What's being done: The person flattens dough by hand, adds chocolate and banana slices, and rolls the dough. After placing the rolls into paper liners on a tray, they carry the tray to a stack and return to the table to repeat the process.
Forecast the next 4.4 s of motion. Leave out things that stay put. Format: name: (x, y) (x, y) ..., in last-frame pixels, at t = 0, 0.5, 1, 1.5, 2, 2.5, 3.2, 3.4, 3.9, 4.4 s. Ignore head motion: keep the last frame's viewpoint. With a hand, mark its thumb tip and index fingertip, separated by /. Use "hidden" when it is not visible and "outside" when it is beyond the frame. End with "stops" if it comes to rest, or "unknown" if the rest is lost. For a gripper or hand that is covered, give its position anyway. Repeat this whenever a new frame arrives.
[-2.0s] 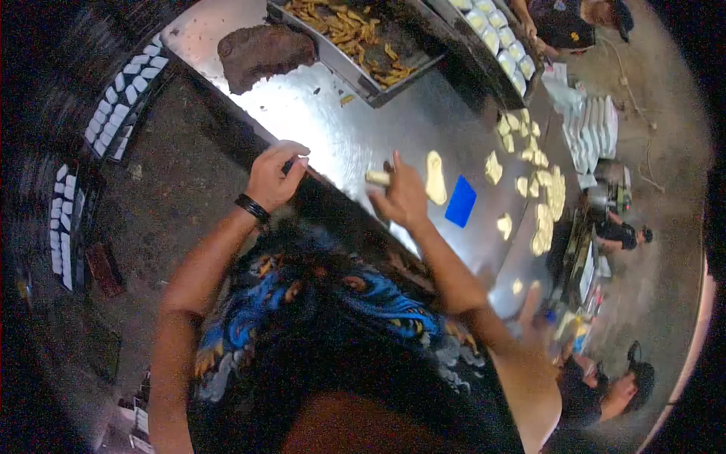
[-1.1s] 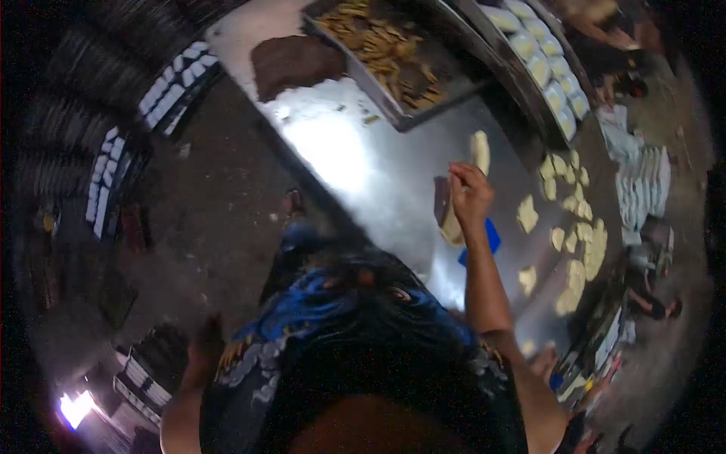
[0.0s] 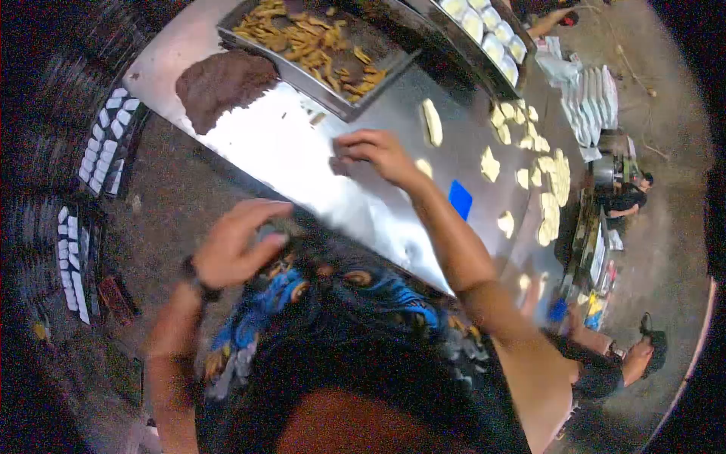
pale dough for chocolate-banana roll: (424, 168) (424, 168) (424, 168) (424, 168) (424, 168) (424, 168) (424, 168) (424, 168) (425, 203) (425, 208)
small dollop of chocolate paste: (343, 151) (418, 175) (421, 175) (423, 178) (423, 178) (423, 178) (423, 178) (423, 178) hidden hidden
banana slice: hidden hidden hidden hidden (325, 55) (385, 31) (431, 161) (419, 176) hidden hidden
left hand: (279, 241)/(283, 210) (401, 248)/(410, 235) (345, 198)/(346, 189) (234, 112)/(206, 87) (238, 120)/(220, 97) (261, 118)/(249, 93) (363, 179)/(358, 167) (408, 173)/(402, 156) (422, 211)/(420, 197) (411, 243)/(416, 218)
right hand: (351, 150)/(338, 145) (427, 183)/(424, 177) (414, 132)/(424, 113) (338, 63)/(339, 53) (337, 61)/(331, 47) (387, 39)/(392, 31) (443, 157)/(435, 149) (425, 187)/(422, 176) (430, 206)/(429, 193) (433, 236)/(428, 220)

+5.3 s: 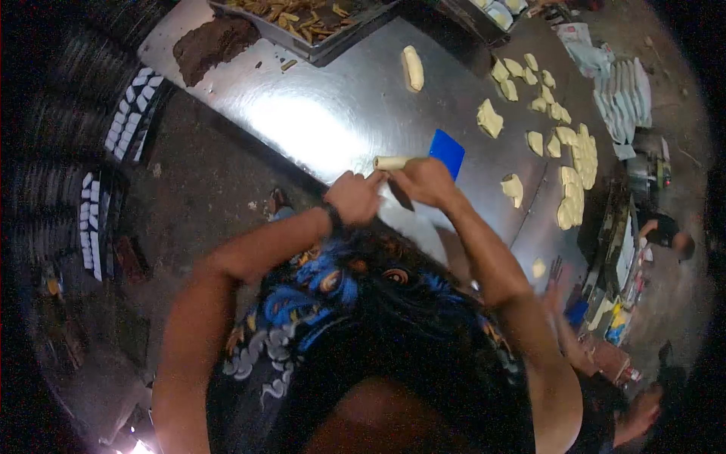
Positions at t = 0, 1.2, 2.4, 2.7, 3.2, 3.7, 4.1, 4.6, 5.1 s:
pale dough for chocolate-banana roll: (395, 163) (459, 34) (434, 67) stops
irregular piece of pale dough: (489, 118) (489, 118) (298, 124) (288, 104) (360, 123) stops
blue dough scraper: (446, 154) (446, 154) (446, 154) (446, 154) (446, 154) (439, 141) (449, 74) (412, 32) (419, 59)
left hand: (379, 204)/(379, 181) (319, 118)/(322, 109) (256, 70)/(277, 101) (216, 86)/(247, 101) (343, 120)/(351, 91) (355, 159)/(368, 115) (301, 26)/(309, 11) (293, 19)/(300, 7) (291, 27)/(302, 13)
right hand: (401, 183)/(405, 178) (453, 48)/(472, 37) (283, 91)/(300, 107) (260, 96)/(266, 99) (346, 180)/(359, 158) (425, 155)/(458, 158) (439, 79)/(480, 74) (405, 45)/(435, 26) (402, 71)/(431, 60)

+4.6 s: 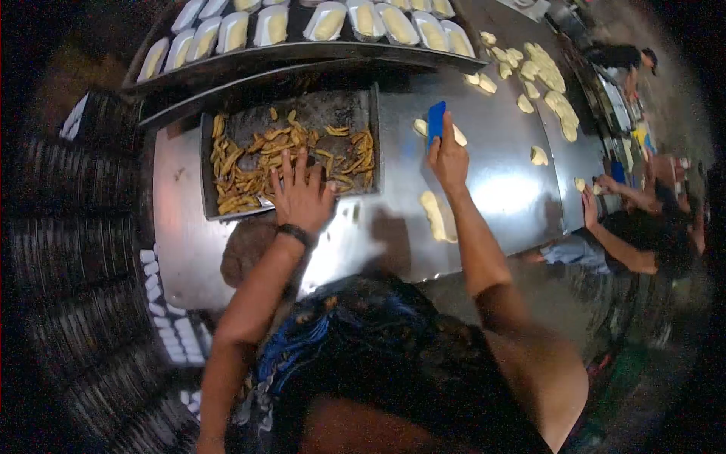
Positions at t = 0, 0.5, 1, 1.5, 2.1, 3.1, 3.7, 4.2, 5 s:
pale dough for chocolate-banana roll: (457, 135) (457, 135) (457, 135) (457, 135) (457, 135) (457, 135) (458, 129) (329, 53) (170, 12)
blue dough scraper: (436, 125) (448, 139) (459, 147) (466, 110) (459, 118) (489, 144) stops
left hand: (329, 184)/(313, 163) (329, 189)/(318, 166) (324, 188)/(315, 169) (321, 189)/(303, 166) (326, 183)/(308, 162) (317, 186)/(299, 170) (326, 185)/(299, 168) (177, 240)/(172, 228) (209, 275)/(202, 270)
right hand: (437, 139)/(454, 111) (445, 160)/(459, 135) (455, 170)/(475, 146) (472, 135)/(484, 109) (464, 139)/(475, 114) (502, 143)/(515, 123) (446, 120)/(445, 109) (338, 22)/(334, 13) outside

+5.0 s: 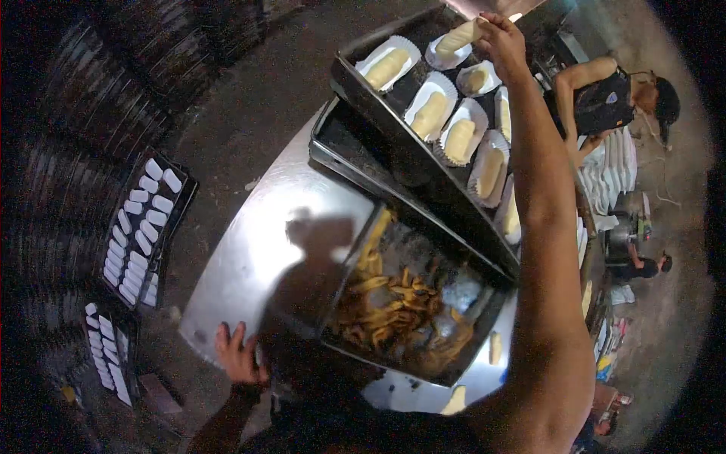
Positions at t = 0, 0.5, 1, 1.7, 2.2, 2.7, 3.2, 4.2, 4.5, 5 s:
pale dough for chocolate-banana roll: (458, 37) (451, 52) (451, 52) (451, 52) (455, 50) (454, 51) (426, 40) outside outside outside
baking tray of rolls in paper liners: (482, 142) (482, 142) (482, 142) (482, 142) (485, 148) (483, 152) (454, 142) (440, 97) (447, 86) (450, 92)
left hand: (264, 356)/(252, 338) (266, 353)/(251, 334) (274, 362)/(253, 332) (404, 362)/(390, 336) (503, 206)/(461, 197) (495, 231)/(482, 220) (535, 257)/(532, 252) (567, 268)/(557, 262) (548, 264)/(549, 257) (536, 260)/(541, 244)
right hand: (478, 22)/(479, 18) (506, 6)/(526, 5) unknown

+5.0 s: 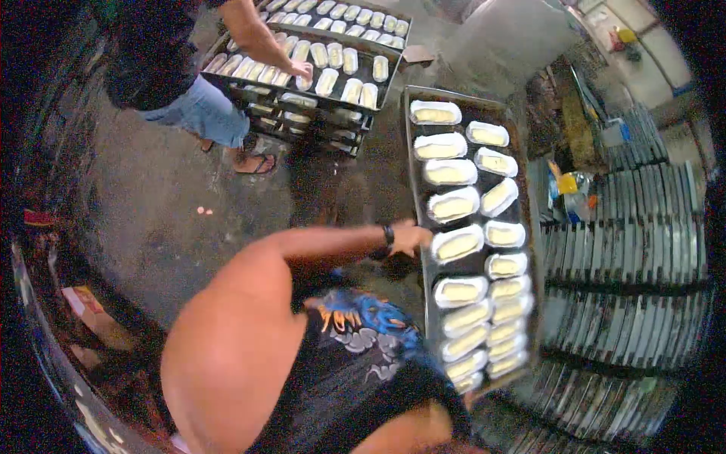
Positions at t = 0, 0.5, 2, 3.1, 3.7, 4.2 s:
pale dough for chocolate-banana roll: (488, 134) (483, 132) (358, 110) (104, 249) (122, 287) (136, 282)
baking tray of rolls in paper liners: (474, 250) (475, 257) (415, 227) (223, 272) (240, 280) (261, 271)
left hand: (409, 263)/(425, 248) (428, 240)/(431, 241) (362, 264)/(369, 266) (203, 358)/(208, 361) (238, 379)/(243, 378) (275, 373)/(279, 372)
right hand: (485, 386)/(477, 378) (507, 383)/(496, 376) (536, 324)/(524, 318) (358, 222)/(359, 229) (372, 192)/(374, 201) (396, 176)/(393, 183)

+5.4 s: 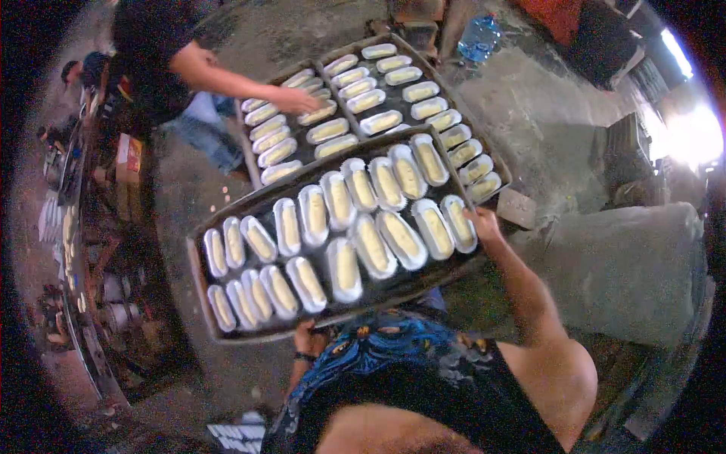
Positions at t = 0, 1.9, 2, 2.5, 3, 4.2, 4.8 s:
pale dough for chocolate-banana roll: (216, 252) (184, 262) (181, 263) (181, 257) (192, 247) (209, 251) (193, 233)
baking tray of rolls in paper liners: (335, 238) (242, 272) (240, 273) (260, 271) (312, 250) (313, 266) (254, 248)
left hand: (313, 321)/(322, 320) (193, 333)/(194, 327) (190, 332)/(191, 328) (187, 327)/(187, 325) (182, 307)/(189, 312) (177, 298)/(180, 304) (199, 254)/(197, 228)
right hand: (465, 210)/(464, 216) (226, 365)/(224, 345) (224, 359)/(208, 341) (268, 352)/(267, 328) (415, 288)/(419, 294) (402, 333)/(405, 327) (206, 238)/(214, 229)

